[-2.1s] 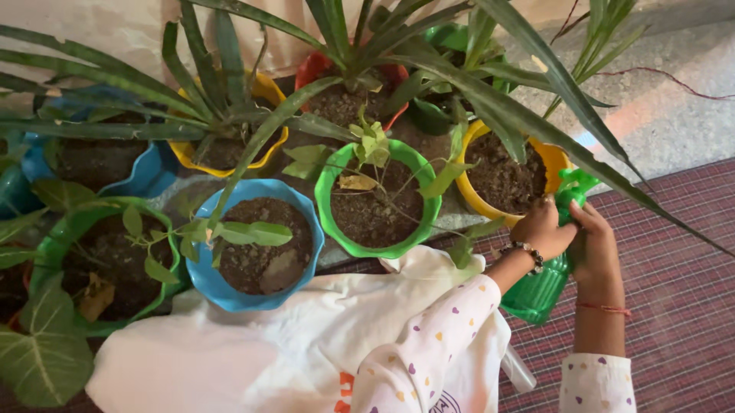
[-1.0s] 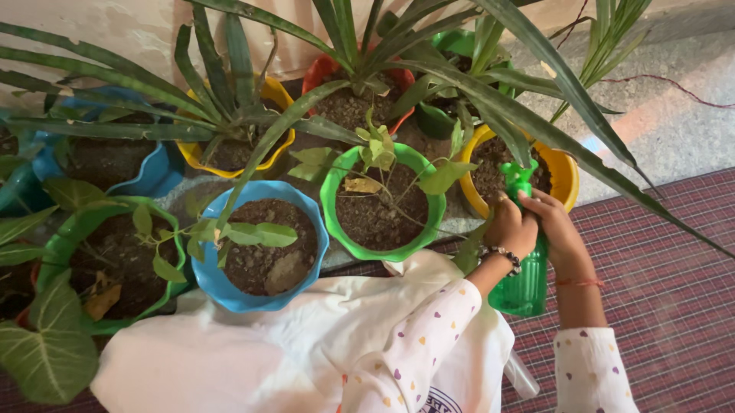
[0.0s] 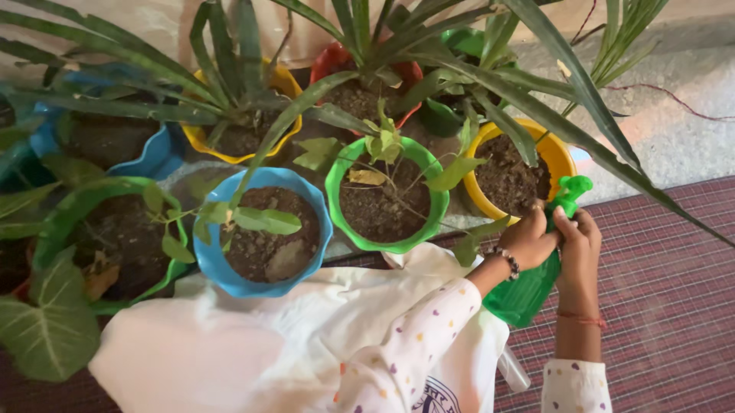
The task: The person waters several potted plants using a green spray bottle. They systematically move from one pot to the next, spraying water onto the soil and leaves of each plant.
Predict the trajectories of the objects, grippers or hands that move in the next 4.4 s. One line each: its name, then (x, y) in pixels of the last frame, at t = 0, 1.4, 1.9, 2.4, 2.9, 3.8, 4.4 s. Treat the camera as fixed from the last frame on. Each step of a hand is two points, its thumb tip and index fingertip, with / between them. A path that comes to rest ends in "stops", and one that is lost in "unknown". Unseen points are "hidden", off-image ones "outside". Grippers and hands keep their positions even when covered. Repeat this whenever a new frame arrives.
green spray bottle: (540, 258) (364, 290) (369, 300) (386, 308) (411, 292) (412, 262) (399, 246)
left hand: (561, 231)/(543, 203) (373, 248)/(360, 233) (376, 261)/(365, 242) (397, 270)/(386, 245) (429, 258)/(414, 233) (425, 232)/(409, 196) (408, 216)/(401, 187)
right hand: (559, 211)/(554, 206) (360, 239)/(364, 232) (362, 250)/(366, 242) (388, 256)/(388, 244) (427, 241)/(419, 234) (423, 210)/(415, 199) (402, 196)/(401, 187)

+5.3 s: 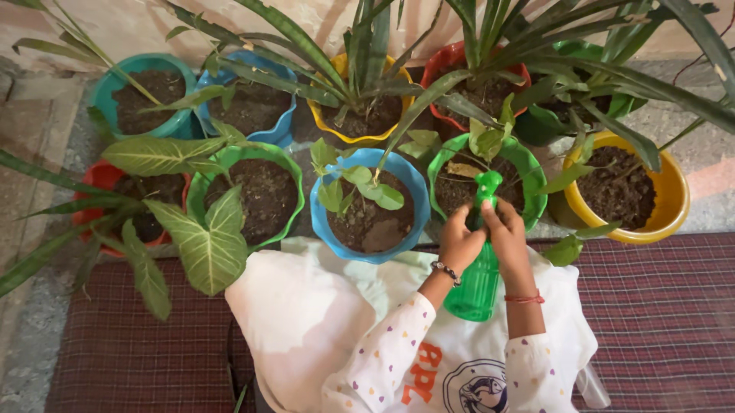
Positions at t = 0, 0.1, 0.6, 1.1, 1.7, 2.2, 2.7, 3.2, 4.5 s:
green spray bottle: (479, 252) (478, 256) (467, 269) (402, 297) (366, 280) (386, 292) (436, 272) (428, 203) (452, 248)
left hand: (488, 224)/(478, 202) (487, 227)/(479, 206) (476, 234)/(465, 213) (395, 266)/(378, 244) (333, 248)/(342, 235) (365, 260)/(363, 250) (430, 236)/(422, 216) (412, 178)/(392, 169) (439, 214)/(426, 207)
right hand: (486, 205)/(482, 200) (485, 208)/(479, 206) (473, 217)/(470, 210) (379, 255)/(380, 241) (323, 245)/(337, 221) (345, 256)/(358, 244) (412, 228)/(417, 217) (388, 172)/(395, 162) (418, 206)/(425, 206)

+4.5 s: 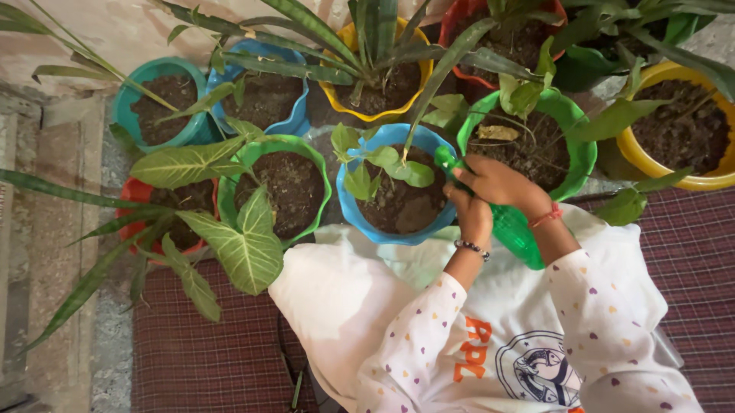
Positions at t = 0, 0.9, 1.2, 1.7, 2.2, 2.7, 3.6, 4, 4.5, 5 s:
green spray bottle: (496, 211) (481, 271) (466, 278) (443, 282) (408, 271) (376, 241) (394, 270) (421, 287) (440, 286) (456, 246)
left hand: (478, 177)/(462, 172) (467, 237)/(450, 220) (452, 247)/(437, 225) (428, 248)/(413, 232) (388, 243)/(376, 231) (357, 199)/(365, 194) (367, 230)/(373, 221) (392, 247)/(391, 234) (426, 246)/(420, 229) (449, 203)/(442, 192)
right hand: (454, 173)/(461, 171) (448, 228)/(455, 217) (435, 237)/(438, 223) (411, 239)/(415, 231) (368, 237)/(377, 221) (355, 223)/(362, 189) (374, 258)/(368, 218) (403, 277)/(392, 234) (432, 276)/(423, 233) (452, 238)/(447, 196)

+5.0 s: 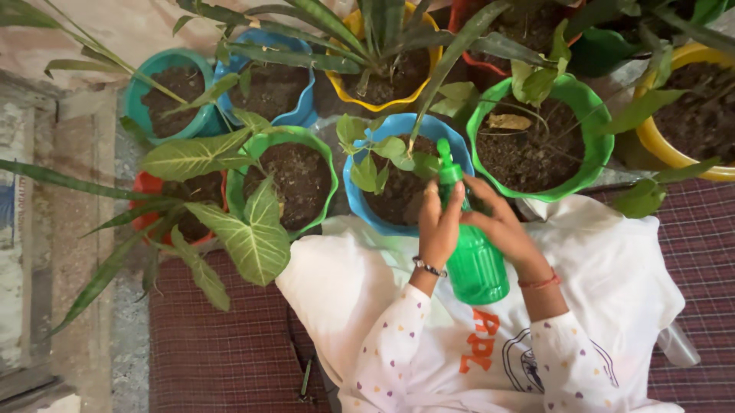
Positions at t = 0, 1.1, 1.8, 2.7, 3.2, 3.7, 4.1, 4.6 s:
green spray bottle: (467, 229) (468, 150) (439, 103) (440, 111) (438, 113) (452, 112) (467, 103) (450, 94)
left hand: (460, 185)/(454, 174) (446, 120)/(435, 103) (420, 107)/(402, 79) (424, 115)/(402, 92) (427, 112)/(401, 89) (427, 114)/(396, 93) (427, 116)/(394, 92) (424, 125)/(392, 92)
right hand: (463, 221)/(459, 178) (434, 112)/(438, 104) (388, 70)/(393, 53) (391, 88)/(394, 79) (382, 95)/(402, 90) (402, 91)/(419, 78) (412, 69)/(422, 56) (413, 49)/(420, 44)

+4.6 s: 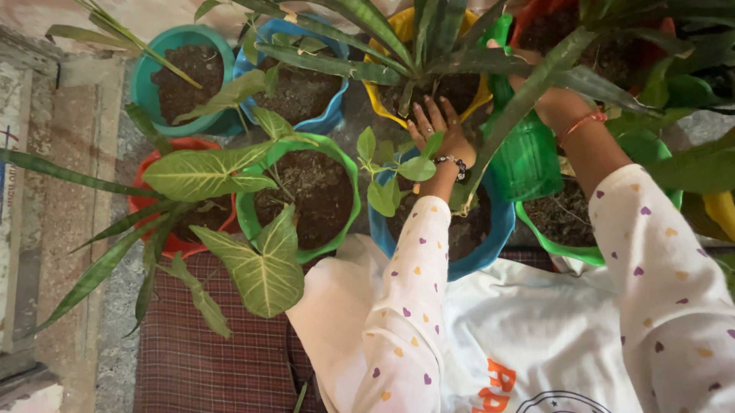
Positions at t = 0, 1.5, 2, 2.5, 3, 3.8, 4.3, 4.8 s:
green spray bottle: (514, 118) (525, 195) (532, 196) (544, 153) (534, 121) (515, 121) (527, 149) (520, 156)
left hand: (470, 140)/(440, 94) (497, 121)/(483, 107) (550, 118)/(540, 134) (561, 46)/(555, 17) (571, 26)/(568, 6) (556, 35)/(555, 18) (538, 90)/(532, 76) (541, 114)/(525, 128)
right hand: (483, 57)/(489, 45) (531, 127)/(525, 116) (557, 139)/(543, 120) (528, 231)/(594, 163) (540, 166)/(578, 109) (531, 144)/(538, 94) (536, 170)/(566, 123) (534, 177)/(575, 137)

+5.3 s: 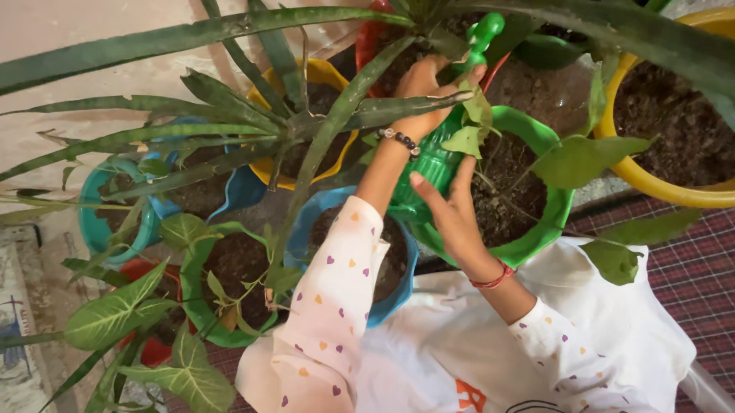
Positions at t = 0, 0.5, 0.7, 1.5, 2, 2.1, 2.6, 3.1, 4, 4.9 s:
green spray bottle: (440, 135) (449, 119) (444, 117) (433, 229) (456, 296) (461, 294) (477, 295) (481, 298) (483, 300) (459, 272)
left hand: (487, 71)/(456, 56) (495, 69)/(456, 40) (486, 69)/(448, 53) (433, 162)/(441, 161) (430, 233)/(438, 227) (436, 238)/(442, 226) (451, 242)/(452, 228) (471, 257)/(459, 218) (490, 261)/(474, 226) (448, 226)/(444, 198)
right hand: (417, 178)/(456, 133) (405, 182)/(451, 132) (402, 187)/(449, 132) (426, 209)/(442, 161) (433, 275)/(444, 214) (438, 274)/(453, 211) (451, 270)/(462, 223) (459, 280)/(471, 213) (464, 268)/(464, 230) (436, 245)/(442, 190)

